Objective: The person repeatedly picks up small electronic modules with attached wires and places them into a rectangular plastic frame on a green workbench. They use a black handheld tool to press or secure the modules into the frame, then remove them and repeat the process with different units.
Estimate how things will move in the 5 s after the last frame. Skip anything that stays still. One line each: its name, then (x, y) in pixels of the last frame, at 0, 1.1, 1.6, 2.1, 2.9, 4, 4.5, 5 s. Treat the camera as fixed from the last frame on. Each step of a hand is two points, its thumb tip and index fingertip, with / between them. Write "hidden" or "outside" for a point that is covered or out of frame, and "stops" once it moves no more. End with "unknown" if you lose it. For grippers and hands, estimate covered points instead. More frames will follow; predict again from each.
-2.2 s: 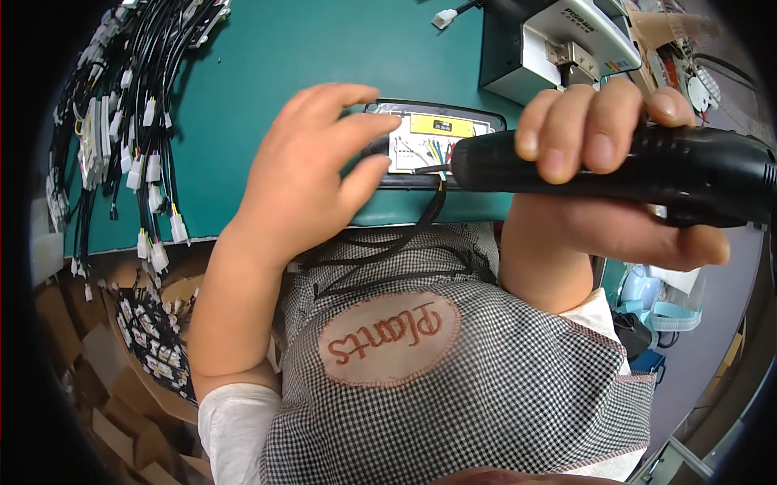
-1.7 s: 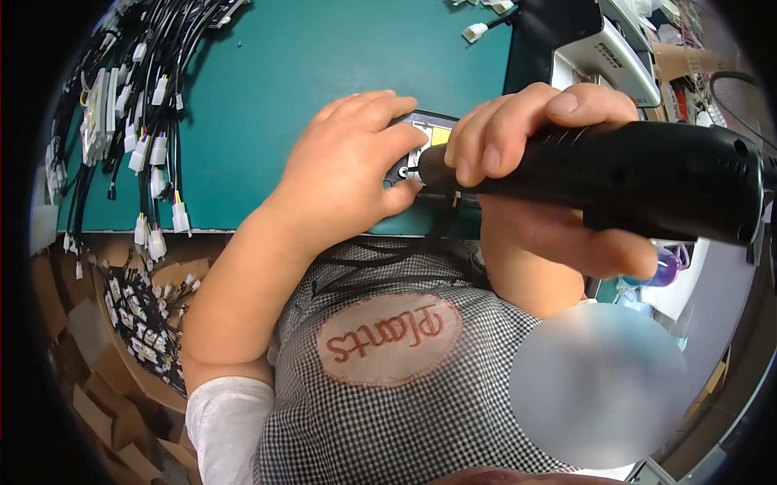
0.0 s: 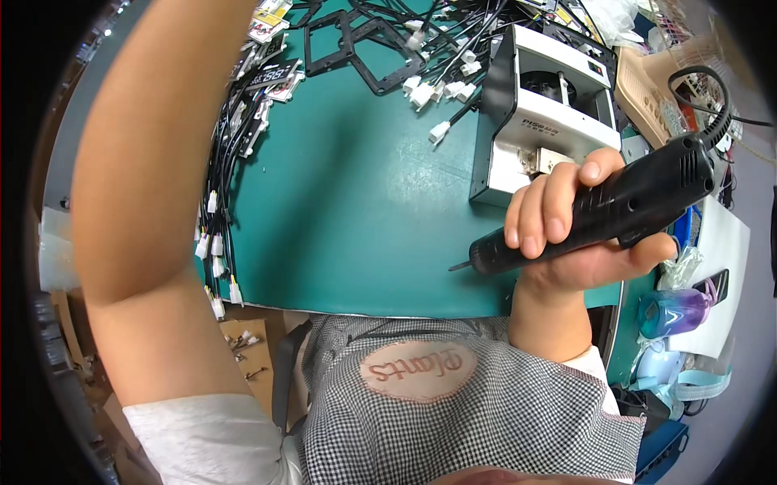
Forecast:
black electric screwdriver: (595, 212) (585, 200) (589, 189) (592, 192) (589, 194) (576, 187) (582, 189) (680, 242)
black rectangular plastic frame: (330, 42) (373, 193) (399, 201) (375, 223) (436, 244) stops
white display module with black cables: hidden hidden hidden hidden hidden (284, 6) (222, 47) (113, 181)
left hand: outside (311, 177)/(307, 170) (365, 223)/(375, 200) (353, 254)/(366, 216) (320, 174)/(310, 140) (259, 44)/(288, 11) unknown
right hand: (681, 261)/(592, 160) (679, 242)/(590, 143) (678, 226)/(596, 133) (686, 233)/(604, 134) (674, 225)/(597, 136) (653, 246)/(559, 160) (660, 232)/(572, 149) (718, 340)/(719, 211)

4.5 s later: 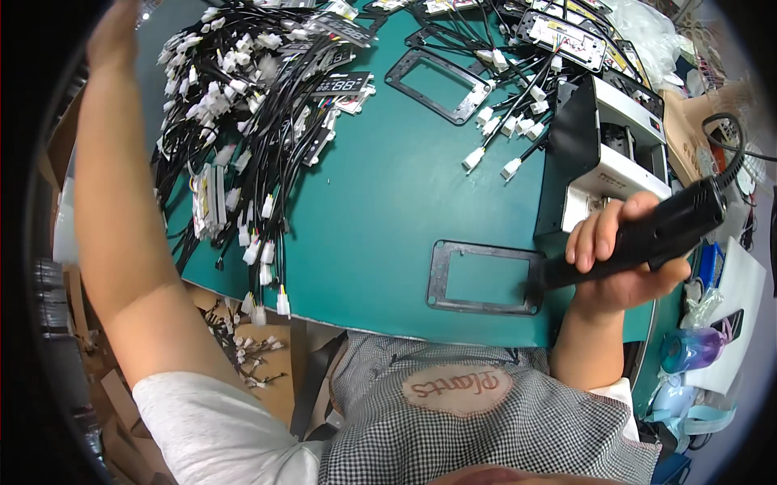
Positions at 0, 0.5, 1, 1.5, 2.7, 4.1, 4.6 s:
black electric screwdriver: (634, 240) (707, 290) (702, 283) (678, 271) (637, 264) (696, 276) (675, 281)
white display module with black cables: (274, 47) (147, 180) (328, 234) (403, 261) (493, 274) stops
right hand: (694, 283)/(629, 202) (729, 375)/(743, 265) (718, 364)/(728, 252) (743, 353)/(705, 224) (704, 323)/(650, 218) (748, 349)/(734, 242) (731, 354)/(703, 249)

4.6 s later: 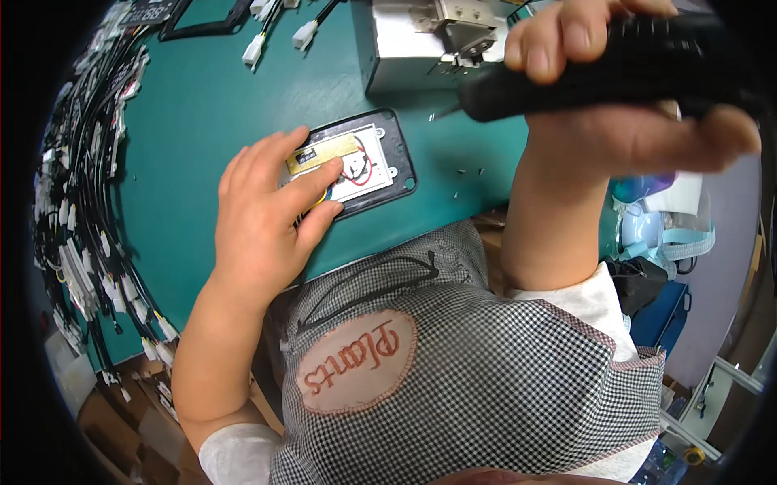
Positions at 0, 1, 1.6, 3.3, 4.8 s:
black electric screwdriver: (613, 70) (623, 96) (615, 27) (339, 113) (298, 204)
black rectangular plastic frame: (350, 166) (347, 166) (347, 167) (317, 176) (315, 173)
white display module with black cables: (342, 166) (340, 166) (341, 167) (309, 176) (311, 172)
left hand: (321, 210)/(331, 165) (323, 206)/(332, 166) (325, 208)/(330, 167) (288, 213)/(280, 152) (299, 212)/(288, 153)
right hand: (743, 181)/(645, 4) (727, 216)/(662, 41) unknown

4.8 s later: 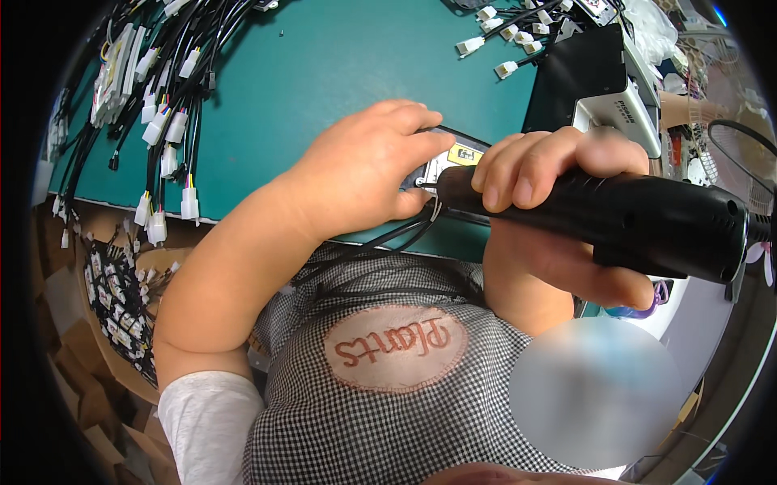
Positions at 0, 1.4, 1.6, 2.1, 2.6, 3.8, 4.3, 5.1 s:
black electric screwdriver: (595, 209) (594, 183) (595, 189) (592, 192) (592, 186) (660, 191) (664, 195) (672, 211)
black rectangular plastic frame: outside outside outside outside outside outside outside (470, 181)
right hand: (628, 333)/(607, 147) (652, 293)/(604, 118) (654, 302)/(612, 124) (637, 307)/(585, 127) (639, 289)/(586, 125) (705, 259)/(688, 155) (698, 257)/(680, 152) (714, 261)/(698, 173)

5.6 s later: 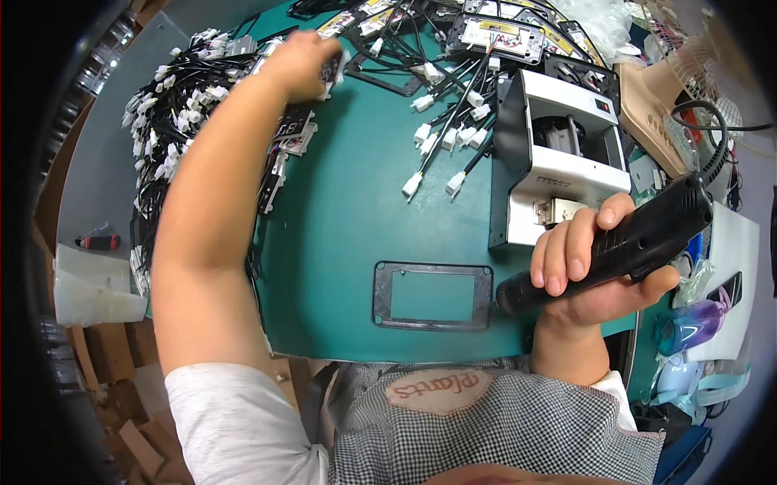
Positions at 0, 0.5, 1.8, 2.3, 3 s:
black electric screwdriver: (609, 251) (610, 237) (660, 282) (670, 273) (664, 278)
black rectangular plastic frame: (432, 296) (432, 296) (448, 277) (464, 282) hidden
white display module with black cables: (328, 67) (77, 135) (446, 288) (463, 291) hidden
right hand: (687, 282)/(608, 207) (689, 266)/(618, 188) (716, 370)/(701, 258) (728, 366)/(711, 226) (727, 384)/(715, 227)

